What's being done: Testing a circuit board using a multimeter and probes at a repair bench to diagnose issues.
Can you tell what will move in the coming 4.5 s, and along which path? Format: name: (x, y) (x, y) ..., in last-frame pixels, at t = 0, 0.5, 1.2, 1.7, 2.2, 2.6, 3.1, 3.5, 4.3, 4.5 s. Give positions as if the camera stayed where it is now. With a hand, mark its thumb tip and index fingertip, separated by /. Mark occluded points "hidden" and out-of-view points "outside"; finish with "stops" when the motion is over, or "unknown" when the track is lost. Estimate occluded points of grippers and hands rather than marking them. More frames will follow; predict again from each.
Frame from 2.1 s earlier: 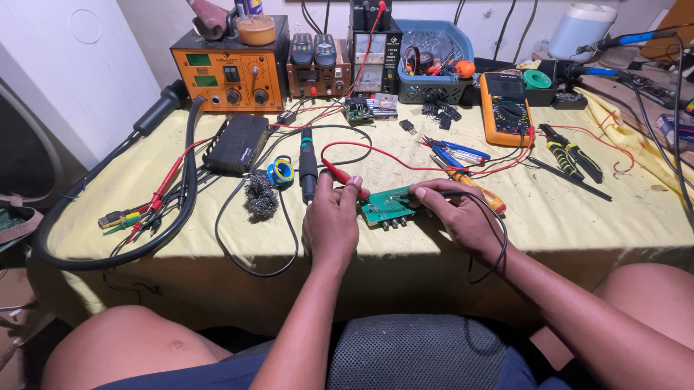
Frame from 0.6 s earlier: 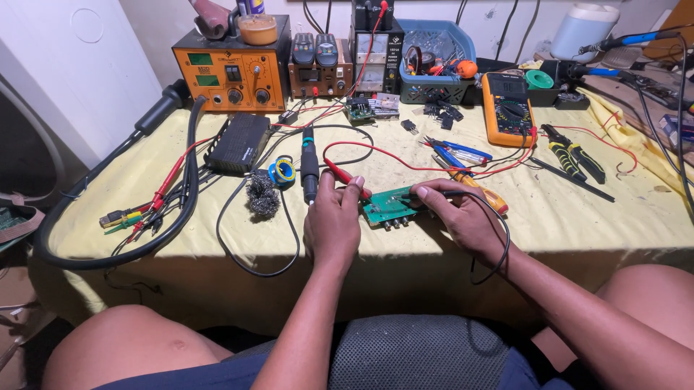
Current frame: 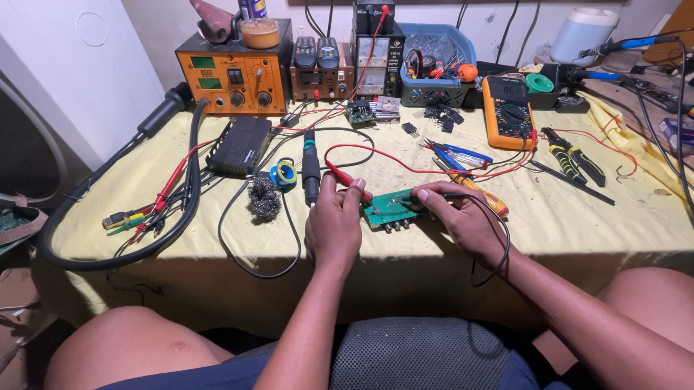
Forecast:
red multimeter probe: (346, 180) (346, 179) (346, 180) (352, 169) (353, 189) stops
left hand: (356, 181)/(355, 186) (358, 181)/(355, 186) (357, 182)/(354, 185) (364, 174)/(362, 174) (372, 189)/(364, 189) stops

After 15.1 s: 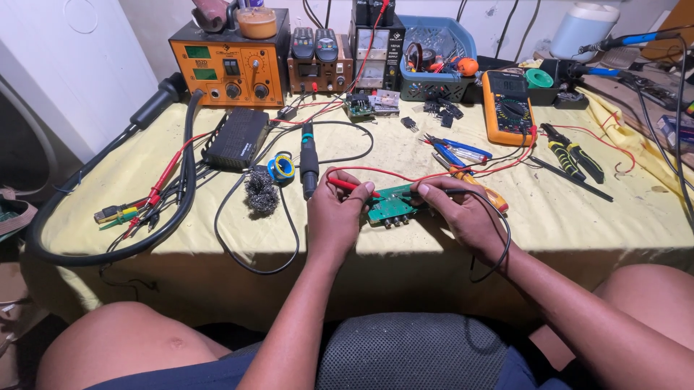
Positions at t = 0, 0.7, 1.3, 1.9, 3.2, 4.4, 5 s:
left hand: (369, 185)/(361, 189) (370, 185)/(362, 188) (368, 184)/(360, 187) (368, 185)/(361, 187) (368, 185)/(360, 187) (367, 185)/(360, 187) (357, 175)/(350, 179)

